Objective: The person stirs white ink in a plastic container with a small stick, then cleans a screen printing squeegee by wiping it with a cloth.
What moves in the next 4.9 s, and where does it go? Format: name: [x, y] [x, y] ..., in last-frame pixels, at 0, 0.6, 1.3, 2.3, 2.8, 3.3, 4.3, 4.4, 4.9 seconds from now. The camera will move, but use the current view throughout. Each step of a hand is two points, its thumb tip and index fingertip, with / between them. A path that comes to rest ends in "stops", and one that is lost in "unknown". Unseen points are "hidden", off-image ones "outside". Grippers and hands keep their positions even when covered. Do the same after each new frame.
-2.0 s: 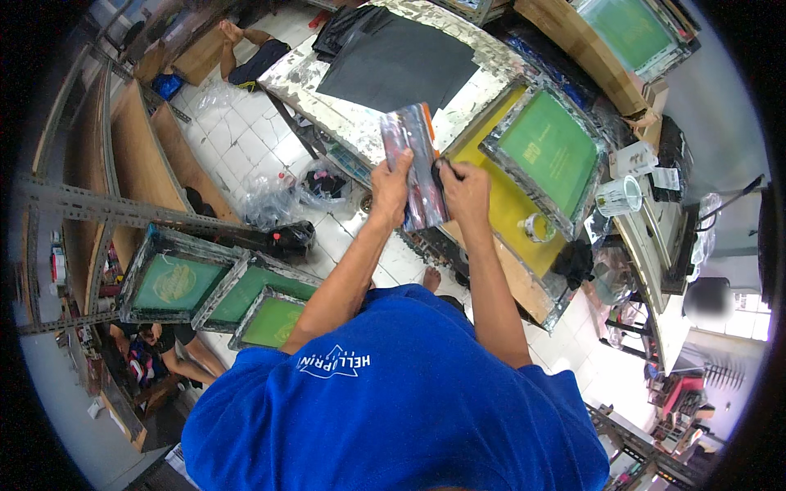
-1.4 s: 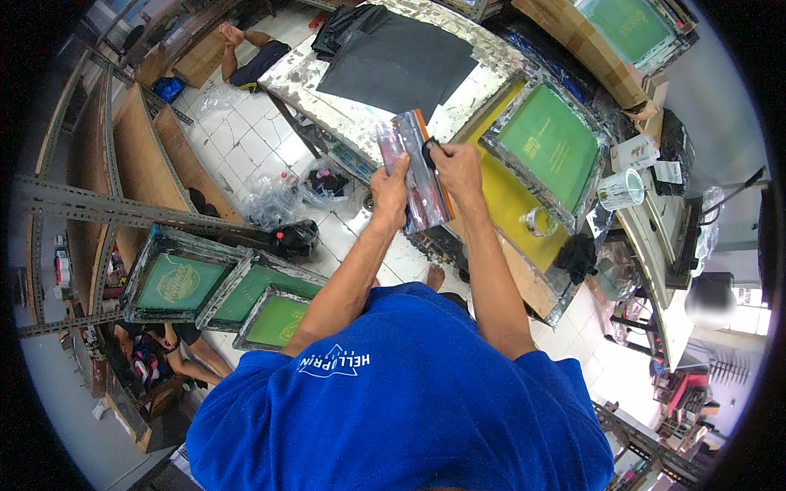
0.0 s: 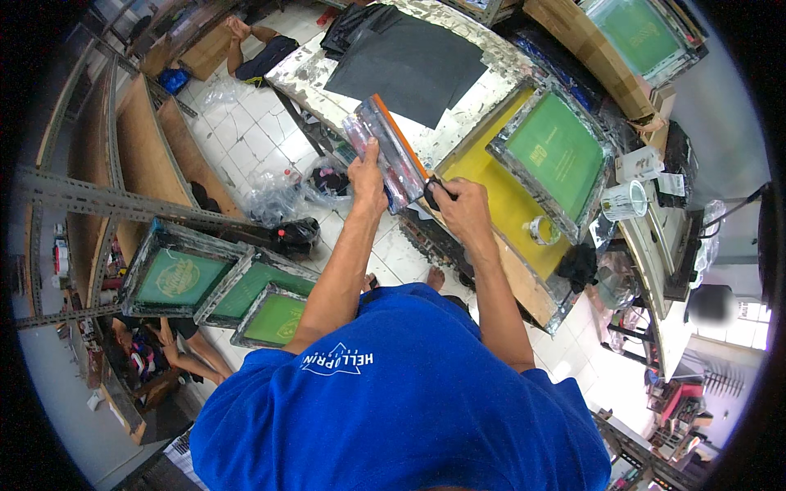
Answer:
ink-stained squeegee with orange blade: [387, 152] [425, 170] [432, 182] [385, 139] [406, 160] [393, 138] [413, 148] stops
small black cloth: [434, 191] [445, 148] [469, 116] [427, 172] [416, 187] [476, 155] [499, 160] [491, 155] [442, 146]
left hand: [371, 138]/[381, 141] [415, 151]/[432, 165] [427, 160]/[434, 169] [370, 125]/[383, 129] [392, 146]/[412, 152] [388, 134]/[391, 127] [413, 138]/[413, 129] stops
right hand: [436, 184]/[442, 189] [445, 140]/[452, 141] [469, 114]/[473, 110] [430, 168]/[432, 166] [422, 186]/[426, 172] [481, 146]/[479, 144] [500, 160]/[505, 143] [494, 151]/[499, 137] [449, 156]/[446, 136]

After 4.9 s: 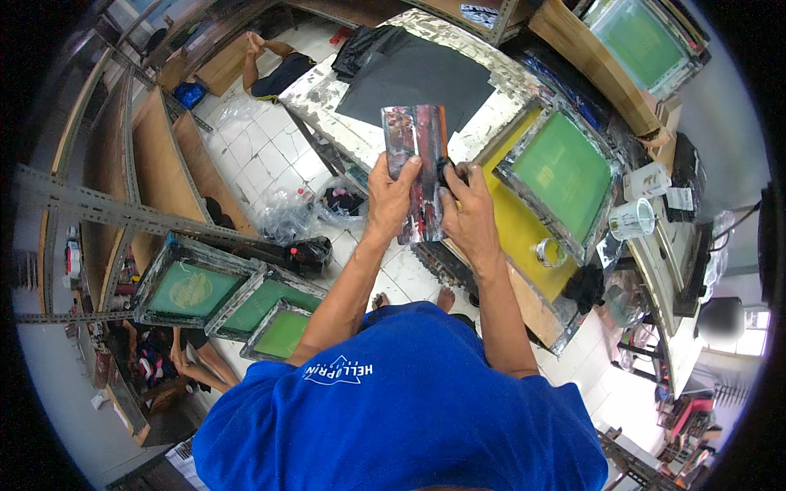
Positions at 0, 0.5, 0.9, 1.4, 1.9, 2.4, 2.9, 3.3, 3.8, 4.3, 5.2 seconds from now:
ink-stained squeegee with orange blade: [416, 173] [405, 169] [405, 177] [422, 187] [417, 181] [420, 187] [413, 187] [389, 174] [384, 174] [401, 191] [380, 176]
small black cloth: [447, 173] [439, 180] [435, 185] [451, 117] [444, 112] [433, 122] [427, 154] [422, 193] [412, 185] [414, 154] [410, 196]
left hand: [418, 159]/[418, 157] [405, 155]/[407, 152] [406, 162]/[407, 161] [419, 173]/[419, 170] [414, 165]/[413, 162] [415, 169]/[415, 166] [405, 168]/[405, 166] [382, 159]/[382, 158] [380, 160]/[382, 157] [397, 175]/[399, 173] [374, 160]/[376, 161]
right hand: [453, 183]/[450, 163] [443, 184]/[437, 168] [442, 184]/[434, 171] [461, 119]/[458, 109] [447, 127]/[446, 111] [437, 140]/[432, 126] [436, 167]/[429, 157] [434, 200]/[426, 187] [426, 193]/[417, 179] [423, 163]/[416, 151] [420, 201]/[417, 191]

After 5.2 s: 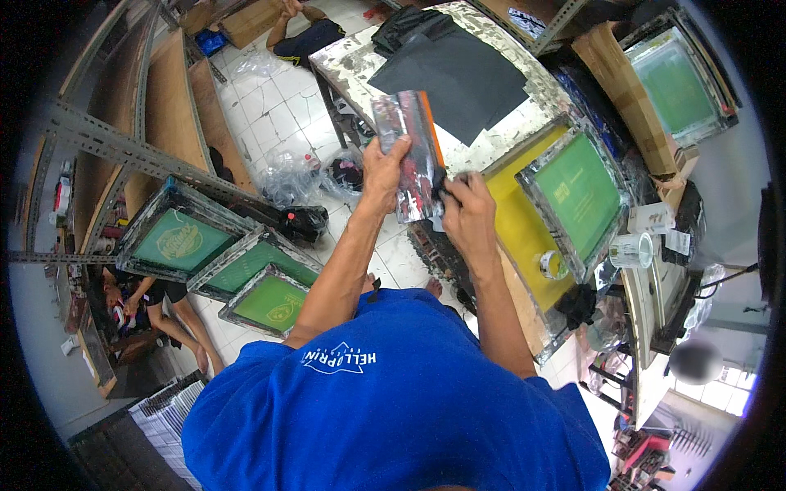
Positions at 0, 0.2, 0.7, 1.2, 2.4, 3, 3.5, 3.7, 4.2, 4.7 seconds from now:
ink-stained squeegee with orange blade: [410, 156] [405, 153] [438, 181] [432, 177] [417, 174] [398, 154] [403, 161] [423, 178] [409, 172] [419, 178]
small black cloth: [440, 183] [435, 163] [458, 112] [467, 130] [445, 156] [428, 145] [429, 147] [444, 111] [432, 112] [436, 123]
left hand: [409, 139]/[408, 140] [403, 137]/[402, 135] [436, 164]/[435, 162] [430, 161]/[430, 158] [414, 158]/[414, 156] [390, 136]/[390, 136] [397, 145]/[397, 142] [418, 159]/[417, 157] [404, 151]/[409, 150] [408, 156]/[415, 159]
right hand: [449, 190]/[448, 179] [444, 175]/[444, 166] [469, 119]/[470, 111] [461, 137]/[457, 135] [442, 153]/[442, 152] [426, 144]/[425, 157] [427, 143]/[428, 149] [440, 108]/[440, 114] [429, 108]/[430, 107] [432, 120]/[436, 125]

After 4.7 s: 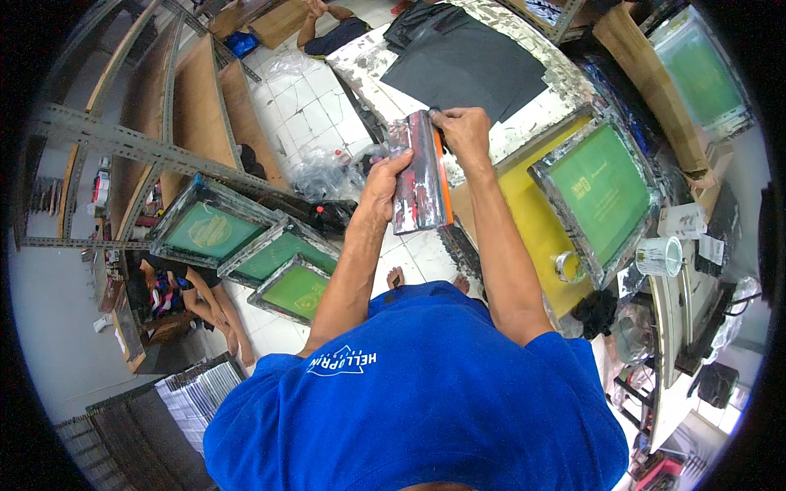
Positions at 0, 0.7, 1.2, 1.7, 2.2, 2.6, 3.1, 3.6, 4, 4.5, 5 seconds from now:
ink-stained squeegee with orange blade: [420, 173] [378, 158] [388, 162] [377, 163] [341, 168] [319, 165] [296, 168] [259, 163] [230, 193] [310, 262] [337, 249]
small black cloth: [436, 117] [425, 160] [430, 169] [406, 168] [386, 137] [339, 150] [309, 130] [291, 149] [326, 210] [363, 189] hidden
left hand: [407, 151]/[416, 154] [361, 145]/[373, 139] [369, 148]/[384, 142] [356, 149]/[373, 141] [335, 160]/[334, 151] [320, 178]/[305, 170] [293, 168]/[288, 157] [247, 156]/[250, 152] [221, 189]/[221, 188] [303, 257]/[303, 259] [334, 247]/[334, 252]
right hand: [430, 115]/[437, 119] [430, 169]/[428, 152] [429, 165]/[429, 153] [406, 163]/[407, 154] [393, 121]/[391, 121] [340, 124]/[343, 129] [309, 121]/[312, 124] [283, 155]/[291, 157] [324, 207]/[329, 205] [362, 188]/[364, 185] [388, 174]/[392, 174]

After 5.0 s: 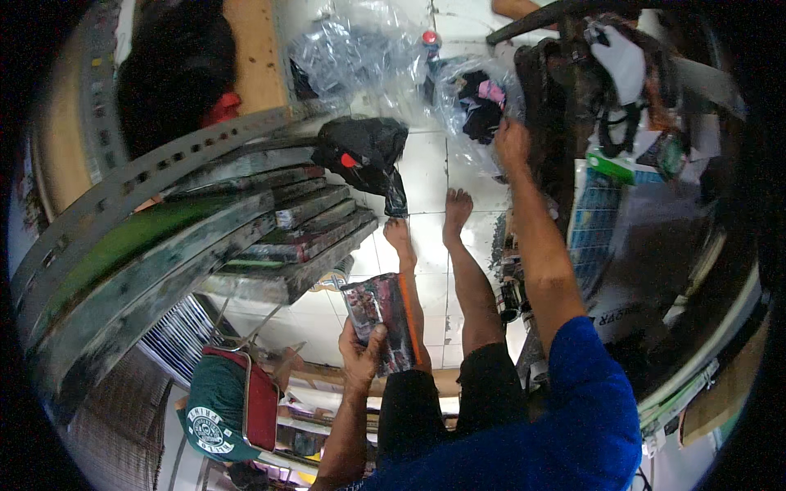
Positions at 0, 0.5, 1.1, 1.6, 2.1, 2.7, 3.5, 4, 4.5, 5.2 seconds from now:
ink-stained squeegee with orange blade: [384, 323] [395, 312] [374, 361] hidden hidden outside hidden hidden outside hidden
black cloth scrap: hidden [511, 115] [390, 266] hidden hidden hidden outside hidden hidden hidden
left hand: [381, 326]/[373, 315] [394, 310]/[388, 299] [369, 356]/[358, 331] unknown
right hand: [495, 122]/[498, 123] [515, 118]/[523, 115] [427, 314]/[436, 245] unknown

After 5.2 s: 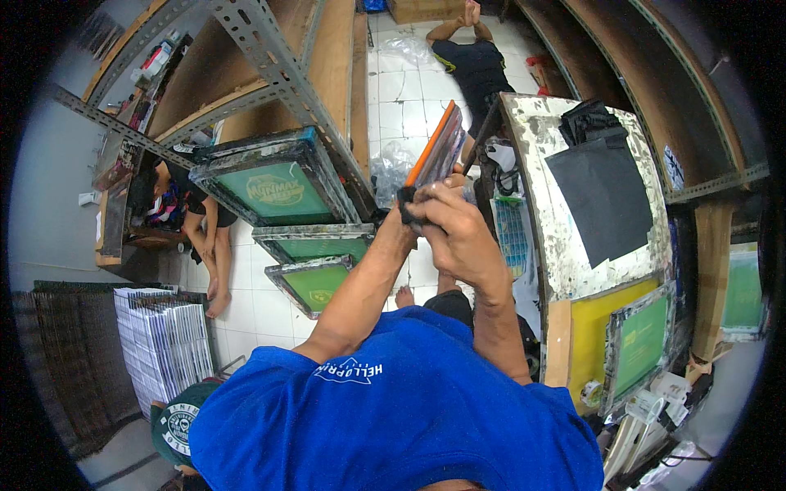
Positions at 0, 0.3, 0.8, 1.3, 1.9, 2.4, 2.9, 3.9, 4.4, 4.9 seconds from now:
ink-stained squeegee with orange blade: [436, 150] [434, 177] [435, 184] [429, 181] [419, 177] [350, 187] [420, 255] [413, 225] [408, 232] [407, 231]
black cloth scrap: [409, 205] [511, 147] [469, 147] [474, 168] [438, 191] [436, 238] [457, 206] [439, 159] [460, 151] [466, 150]
plastic bottle with red and blue label: hidden hidden hidden hidden hidden [428, 176] [428, 176] [432, 176] [440, 131] [447, 153]
left hand: [433, 163]/[454, 167] [439, 165]/[452, 174] [438, 172]/[458, 184] [426, 169]/[456, 175] [420, 167]/[440, 157] [349, 176]/[372, 178] [415, 237]/[419, 234] [408, 220]/[416, 218] [402, 226]/[412, 222] [402, 226]/[411, 223]
right hand: [426, 227]/[416, 210] [506, 151]/[509, 138] [477, 170]/[465, 147] [465, 186]/[455, 146] [434, 215]/[419, 179] [441, 239]/[439, 230] [456, 205]/[456, 200] [437, 160]/[439, 157] [462, 146]/[466, 148] [463, 148]/[465, 151]

